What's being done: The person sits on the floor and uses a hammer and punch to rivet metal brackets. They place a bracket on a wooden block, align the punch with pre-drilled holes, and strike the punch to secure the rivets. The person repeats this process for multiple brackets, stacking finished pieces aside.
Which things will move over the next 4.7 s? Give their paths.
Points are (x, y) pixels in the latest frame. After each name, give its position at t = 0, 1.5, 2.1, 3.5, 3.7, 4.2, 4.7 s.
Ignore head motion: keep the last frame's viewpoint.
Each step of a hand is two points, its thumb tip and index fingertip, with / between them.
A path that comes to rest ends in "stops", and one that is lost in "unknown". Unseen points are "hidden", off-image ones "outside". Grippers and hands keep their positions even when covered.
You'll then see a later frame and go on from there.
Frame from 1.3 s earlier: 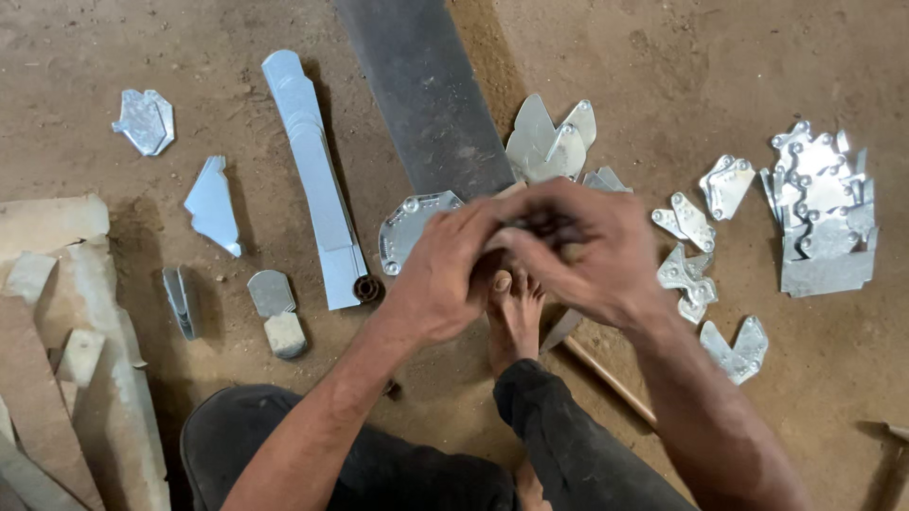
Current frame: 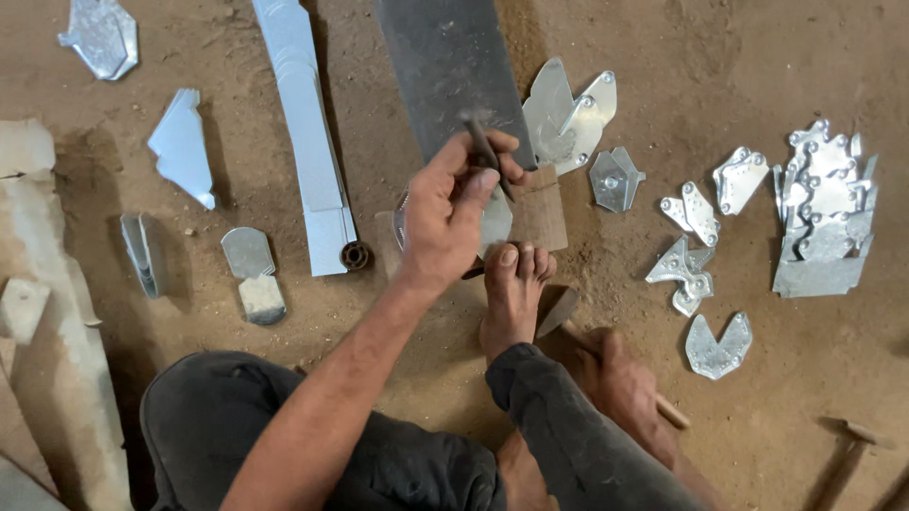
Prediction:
wooden-handled hammer: (579, 338) (726, 199) (670, 175) (611, 177) (801, 210) (665, 242) (657, 320)
dark steel punch: (487, 156) (518, 184) (521, 185) (512, 189) (513, 189) (489, 162) hidden
left hand: (487, 168)/(504, 138) (485, 194)/(521, 164) (494, 196)/(524, 173) (489, 188)/(514, 172) (494, 192)/(521, 174) (480, 158)/(493, 135) (475, 190)/(432, 159)
right hand: (583, 349)/(598, 342) (686, 247)/(673, 264) (662, 240)/(666, 274) (632, 233)/(630, 274) (668, 245)/(639, 277) (647, 296)/(637, 322) (656, 359)/(626, 382)

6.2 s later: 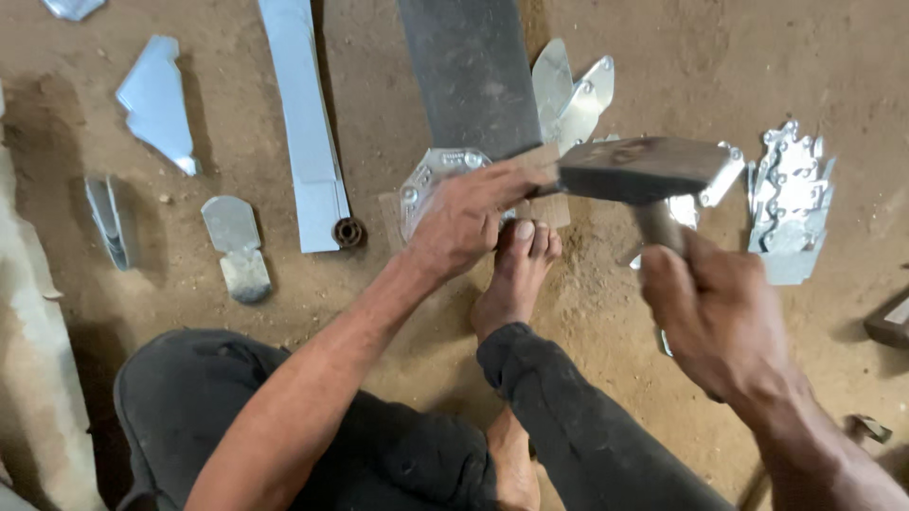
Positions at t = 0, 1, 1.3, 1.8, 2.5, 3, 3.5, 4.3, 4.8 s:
wooden-handled hammer: (649, 199) (747, 242) (780, 237) (679, 243) (659, 298) (646, 293) (741, 282) (604, 213) (559, 331)
dark steel punch: (531, 192) (522, 167) (534, 183) (528, 168) (478, 109) (511, 166) (529, 193) (522, 188) (444, 314)
large V-notched metal bracket: (440, 182) (440, 182) (440, 182) (440, 182) (514, 166) stops
left hand: (497, 200)/(540, 175) (502, 178)/(539, 172) (500, 188)/(547, 179) (496, 166)/(532, 154) (505, 138)/(473, 102) (504, 178)/(523, 168) (491, 200)/(533, 184) (495, 191)/(525, 176) (422, 326)/(433, 316)
right hand: (677, 261)/(661, 282) (724, 271)/(698, 286) (682, 272)/(656, 268) (656, 291)/(636, 322) (651, 339)/(619, 358) (639, 339)/(618, 365) (652, 289)/(641, 315) (633, 291)/(624, 309) (530, 287)/(544, 267)

